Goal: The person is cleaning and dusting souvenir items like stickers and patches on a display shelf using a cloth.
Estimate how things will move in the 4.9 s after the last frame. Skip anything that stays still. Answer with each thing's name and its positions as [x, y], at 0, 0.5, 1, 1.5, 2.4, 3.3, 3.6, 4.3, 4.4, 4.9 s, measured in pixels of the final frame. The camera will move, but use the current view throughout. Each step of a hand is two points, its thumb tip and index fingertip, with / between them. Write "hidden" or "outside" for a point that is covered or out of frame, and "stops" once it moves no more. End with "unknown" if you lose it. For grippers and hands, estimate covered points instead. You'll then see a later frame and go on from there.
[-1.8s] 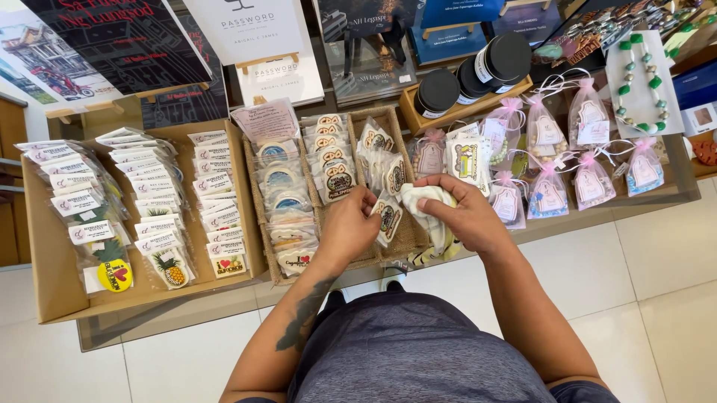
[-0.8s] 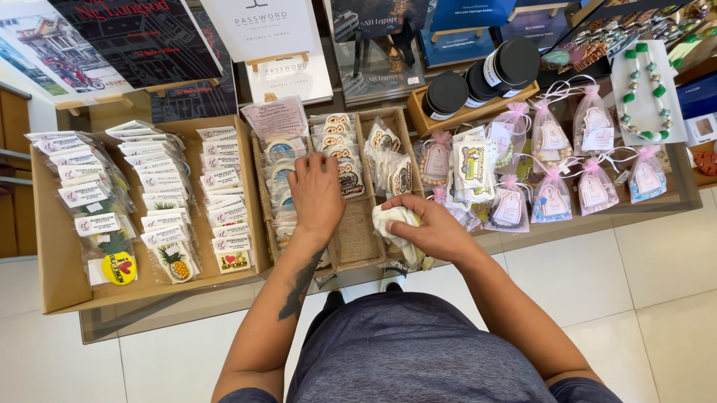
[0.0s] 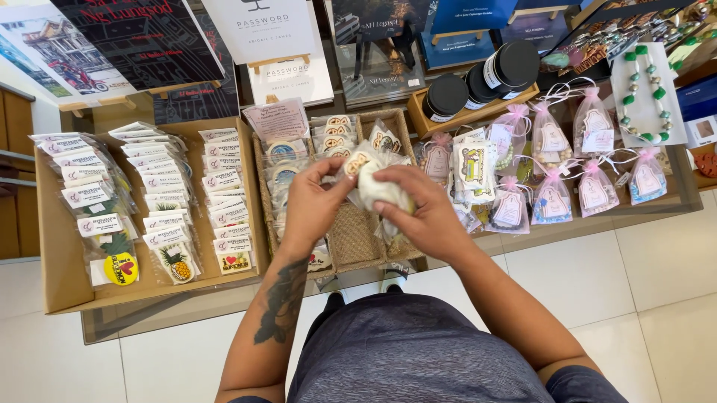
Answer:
white cleaning cloth: [381, 188] [380, 178] [433, 172] [412, 198] [405, 199] [410, 162] [388, 179] [432, 179] [423, 188] [395, 199]
bagged CDO Philippines sticker: [362, 169] [368, 195] [402, 214] [393, 222] [393, 222] [393, 222] hidden hidden hidden hidden
bagged CDO Philippines sticker: [347, 160] [347, 160] [347, 160] [347, 160] [349, 159] [369, 181] [366, 174] [402, 210] [403, 212] [391, 225]
bagged CDO Philippines sticker: [335, 146] [335, 146] [335, 146] [335, 146] [335, 146] [335, 146] [335, 146] [335, 146] [335, 146] [347, 162]
left hand: [354, 177]/[354, 163] [364, 191]/[365, 174] [393, 217]/[392, 209] [363, 183]/[358, 172] [339, 156]/[335, 151] [356, 176]/[356, 170] [358, 172]/[357, 167] [393, 220]/[391, 212] [393, 222]/[390, 212] [340, 172]/[330, 148]
right hand: [376, 209]/[373, 180] [373, 198]/[370, 172] [424, 175]/[429, 152] [403, 198]/[403, 178] [397, 200]/[394, 180] [404, 173]/[408, 144] [381, 199]/[380, 172] [423, 182]/[427, 159] [417, 188]/[419, 166] [389, 204]/[388, 181]

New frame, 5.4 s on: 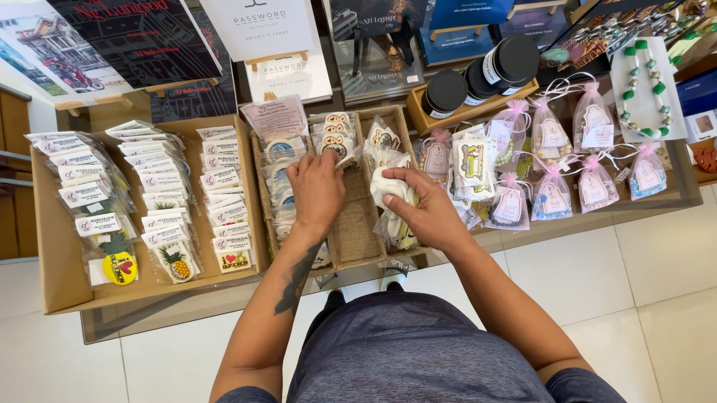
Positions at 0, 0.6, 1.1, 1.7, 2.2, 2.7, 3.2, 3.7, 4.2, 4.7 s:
white cleaning cloth: [392, 193] [391, 167] [418, 154] [417, 179] [391, 196] [390, 198] [392, 184] [396, 168] [437, 161] [428, 175]
bagged CDO Philippines sticker: [339, 151] [357, 179] [376, 189] [403, 220] [389, 229] [389, 229] [389, 229] [389, 229] hidden hidden
bagged CDO Philippines sticker: [333, 144] [333, 144] [333, 144] [333, 144] [333, 144] [341, 151] [340, 154] [356, 184] [390, 203] [408, 223]
left hand: [340, 169]/[336, 163] [349, 177]/[346, 167] [366, 188]/[365, 178] [395, 228]/[393, 217] [343, 171]/[339, 149] [323, 161]/[329, 135] [333, 157]/[331, 147] [347, 182]/[344, 169] [382, 199]/[377, 180] [398, 233]/[405, 215]
right hand: [384, 199]/[383, 176] [387, 184]/[385, 159] [411, 165]/[415, 138] [410, 183]/[412, 157] [386, 205]/[384, 183] [384, 206]/[383, 183] [388, 197]/[388, 172] [390, 183]/[394, 156] [428, 162]/[434, 135] [419, 180]/[423, 155]

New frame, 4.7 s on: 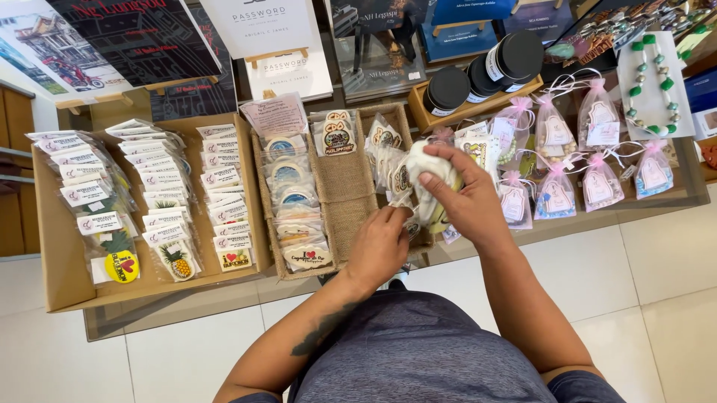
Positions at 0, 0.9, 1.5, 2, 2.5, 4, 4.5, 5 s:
white cleaning cloth: [430, 174] [384, 178] [387, 178] [371, 171] [381, 163] [382, 160] [383, 160] [403, 133]
bagged CDO Philippines sticker: [410, 222] [390, 229] [390, 229] hidden hidden hidden hidden hidden
bagged CDO Philippines sticker: [336, 137] [339, 138] [342, 140] [350, 158] [368, 186] [406, 231] stops
bagged CDO Philippines sticker: [337, 116] [337, 116] [337, 116] [337, 116] [337, 116] [345, 129] [349, 136] [365, 160]
left hand: [400, 232]/[407, 214] [326, 148]/[326, 117] [325, 147]/[328, 129] [354, 162]/[354, 146] [368, 174]/[369, 162] [334, 130]/[333, 103] [338, 143]/[343, 137] [358, 162]/[360, 144]
right hand: [421, 179]/[425, 153] [378, 189]/[378, 165] [380, 188]/[380, 166] [370, 192]/[368, 164] [376, 183]/[374, 155] [378, 170]/[380, 145] [375, 170]/[377, 145] [398, 147]/[404, 118]

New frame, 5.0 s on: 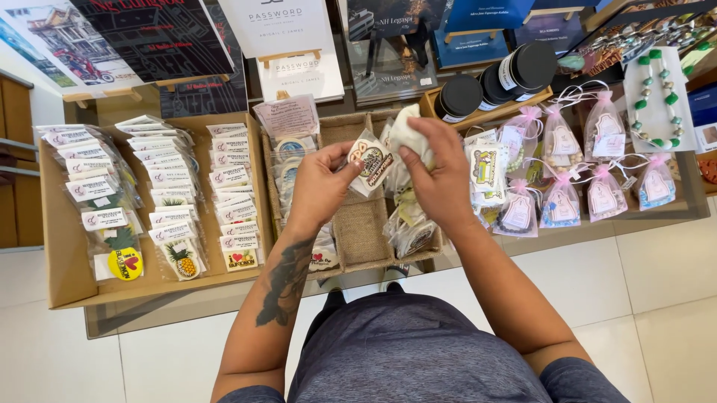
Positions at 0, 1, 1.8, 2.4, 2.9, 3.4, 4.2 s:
white cleaning cloth: [410, 137] [458, 151] [377, 179] [371, 154] [344, 197] [356, 190] [372, 181]
bagged CDO Philippines sticker: [371, 162] [376, 122] [403, 125] stops
white I-love-Cagayan sticker: [322, 259] [322, 259] [322, 259] [322, 259] [322, 259] [324, 254] [327, 229]
left hand: [362, 164]/[365, 146] [371, 127]/[368, 112] [347, 142]/[375, 136] [298, 169]/[296, 150] [283, 184]/[281, 165] [306, 242]/[310, 241] [316, 214]/[314, 213]
right hand: [404, 150]/[411, 121] [449, 149]/[458, 121] [366, 186]/[372, 158] [362, 171]/[368, 129] [339, 209]/[345, 175] [350, 200]/[350, 165] [366, 184]/[365, 153]

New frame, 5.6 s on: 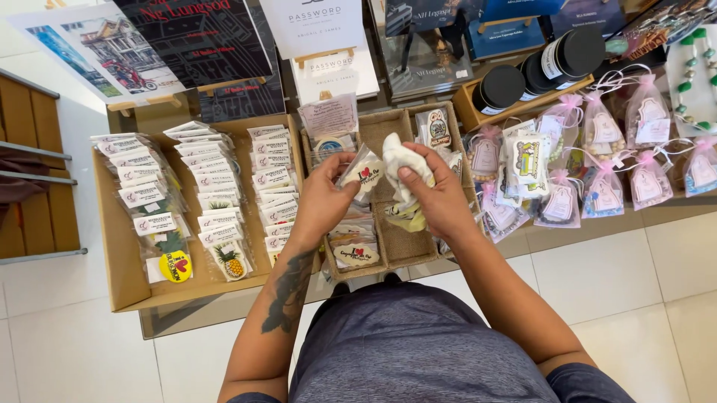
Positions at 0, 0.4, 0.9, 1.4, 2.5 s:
white cleaning cloth: [404, 171] [396, 170] [404, 172] [412, 187] [517, 169]
white I-love-Cagayan sticker: [365, 175] [354, 187] [367, 250] [371, 259] hidden
left hand: [358, 183]/[356, 160] [342, 196]/[346, 167] [351, 250]/[358, 239] [388, 212]/[382, 204] [480, 186]/[478, 180]
right hand: [402, 171]/[402, 148] [392, 180]/[393, 153] [399, 176]/[399, 150] [409, 187]/[407, 161] [512, 168]/[517, 149]

